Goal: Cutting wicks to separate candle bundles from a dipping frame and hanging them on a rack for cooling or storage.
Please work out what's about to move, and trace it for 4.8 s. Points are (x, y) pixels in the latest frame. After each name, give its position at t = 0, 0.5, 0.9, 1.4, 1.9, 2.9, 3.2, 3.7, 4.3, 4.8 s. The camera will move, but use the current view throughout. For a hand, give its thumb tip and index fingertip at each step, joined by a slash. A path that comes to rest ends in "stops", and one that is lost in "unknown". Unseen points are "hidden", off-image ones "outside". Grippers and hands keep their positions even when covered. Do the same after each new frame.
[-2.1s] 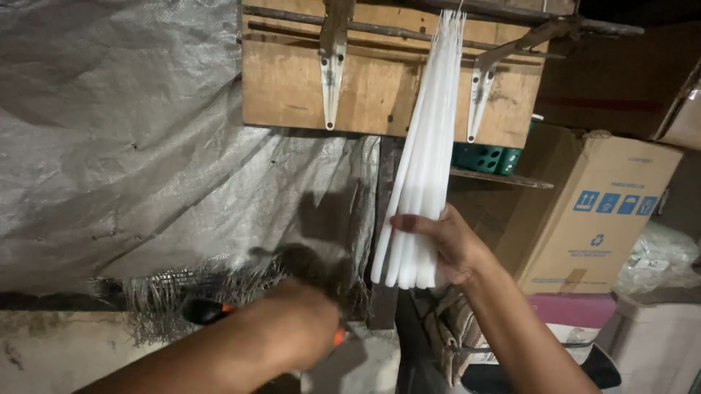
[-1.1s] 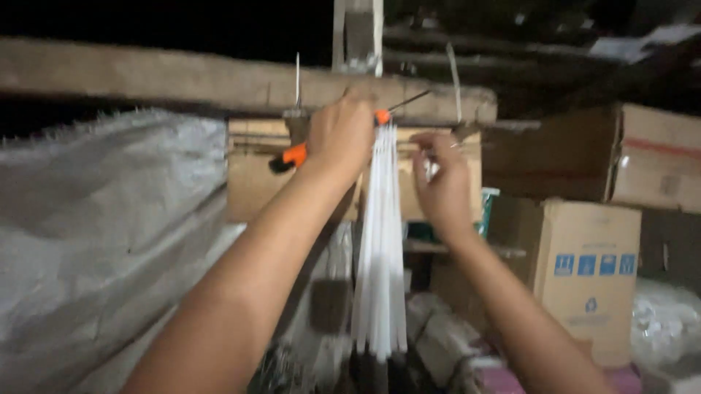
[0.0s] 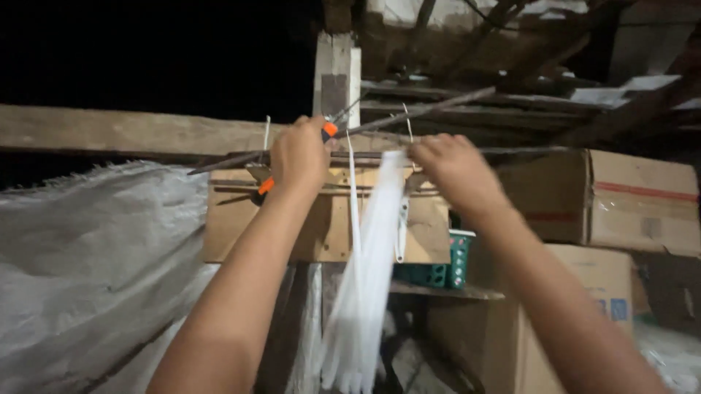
orange and black utility knife: (315, 142) (356, 178) hidden hidden hidden hidden hidden hidden hidden hidden
dark stick with white candles: (367, 268) outside hidden hidden hidden hidden hidden hidden hidden hidden
thin stick with a single candle: (348, 132) (379, 180) hidden hidden hidden hidden hidden hidden hidden hidden
left hand: (331, 144)/(325, 132) (357, 175)/(359, 183) unknown
right hand: (418, 172)/(414, 158) outside unknown

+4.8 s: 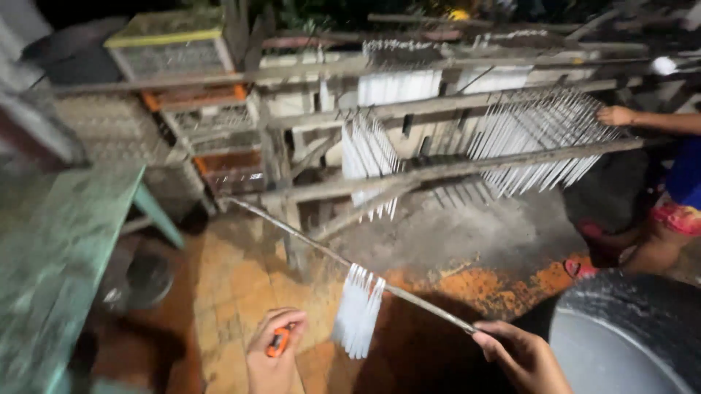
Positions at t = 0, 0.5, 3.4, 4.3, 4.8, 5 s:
orange and black utility knife: (278, 341) (309, 180) hidden hidden hidden (354, 156)
dark stick with white candles: (359, 304) (373, 184) (386, 162) stops
left hand: (302, 322)/(303, 319) (322, 175)/(324, 172) (354, 156)/(355, 161) unknown
right hand: (480, 339)/(471, 334) (439, 172)/(435, 172) (383, 123)/(384, 115) (369, 70)/(369, 61) (407, 141)/(403, 136) (423, 150)/(419, 144)

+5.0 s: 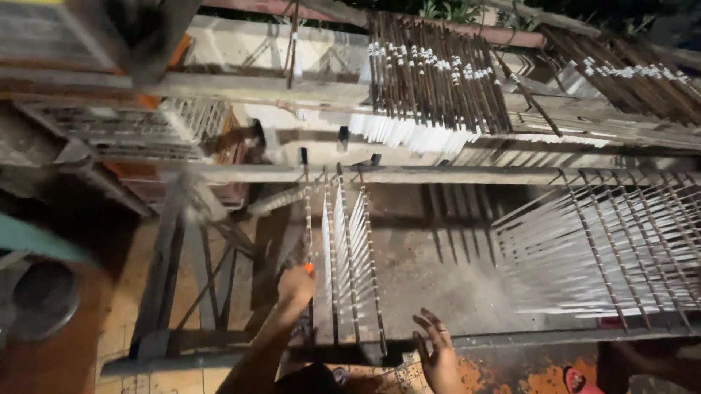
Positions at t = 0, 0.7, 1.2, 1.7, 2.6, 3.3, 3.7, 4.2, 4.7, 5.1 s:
orange and black utility knife: (308, 268) (245, 205) outside outside outside hidden hidden hidden outside outside
light wooden stick with white candles: (310, 252) (272, 212) (229, 171) (261, 170) (314, 205) (368, 320) outside outside outside outside
left hand: (314, 274)/(305, 284) (241, 220)/(234, 244) (15, 165)/outside outside (36, 213)/outside outside unknown
right hand: (418, 338)/(414, 320) (370, 375)/(363, 358) (362, 345)/(407, 291) (317, 311)/(328, 265) (338, 335)/(335, 333) outside outside outside unknown

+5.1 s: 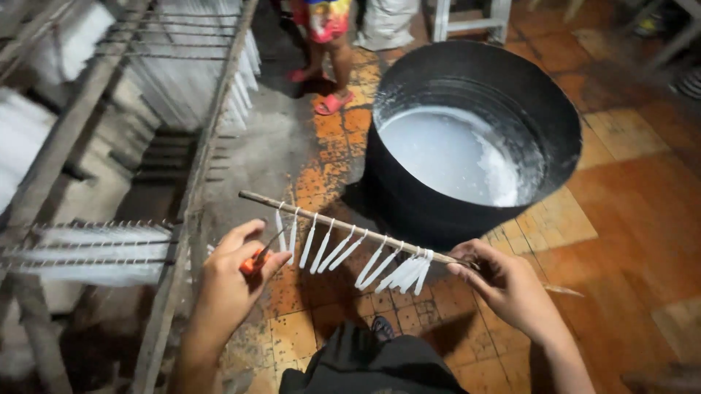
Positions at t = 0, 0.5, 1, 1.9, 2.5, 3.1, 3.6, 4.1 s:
orange and black utility knife: (252, 264) (428, 317) (524, 231) outside outside outside outside outside
light wooden stick with white candles: (356, 252) (453, 275) (640, 338) outside outside outside outside outside
left hand: (290, 255)/(270, 268) (457, 342)/(436, 322) (556, 200)/(547, 196) outside outside outside outside outside
right hand: (451, 273)/(449, 265) (493, 298)/(491, 293) (700, 360)/(694, 356) outside outside outside outside outside

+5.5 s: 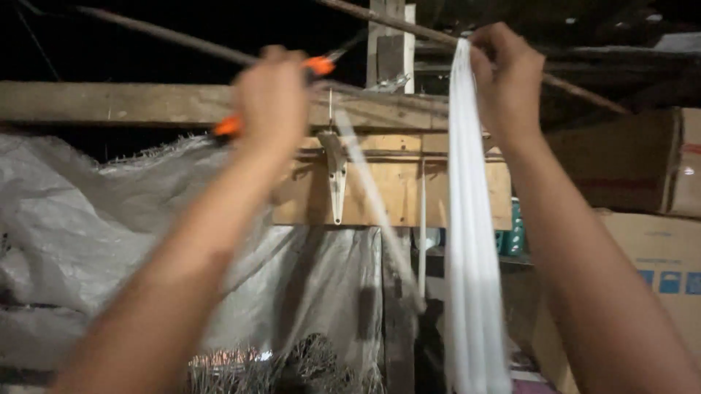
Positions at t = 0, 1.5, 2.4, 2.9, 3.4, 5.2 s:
orange and black utility knife: (301, 79) (387, 114) (400, 191) (416, 186) (374, 143) (369, 375)
light wooden stick with white candles: (471, 208) (402, 235) (399, 264) (418, 266) (407, 253) (408, 254)
thin stick with a single candle: (323, 83) (411, 124) (408, 142) stops
left hand: (318, 88)/(305, 77) (400, 129)/(387, 120) (407, 201)/(393, 196) (426, 203)/(410, 189) (386, 156)/(369, 121) (373, 391)/(372, 363)
right hand: (474, 50)/(470, 44) (406, 162)/(400, 173) (410, 224)/(412, 230) (421, 229)/(405, 238) (410, 260)/(402, 266) (423, 383)/outside

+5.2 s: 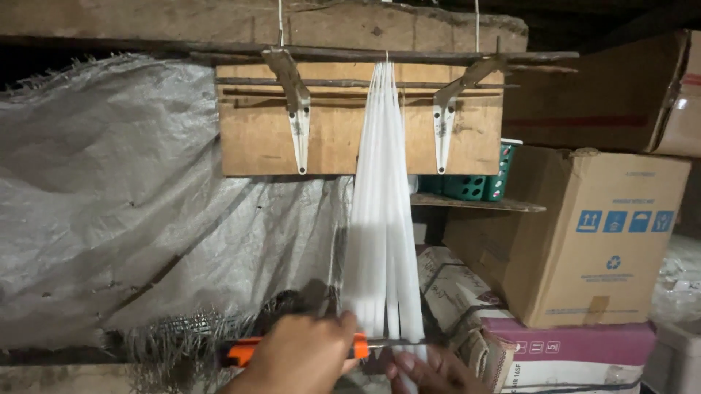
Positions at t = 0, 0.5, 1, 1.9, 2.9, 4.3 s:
orange and black utility knife: (340, 347) (344, 378) (327, 314) (380, 282) (315, 356) (336, 291)
left hand: (344, 364)/(343, 333) (331, 374)/(324, 359) (348, 324)/(332, 318) (407, 293)/(381, 282) (311, 353)/(319, 343) (354, 300)/(342, 285)

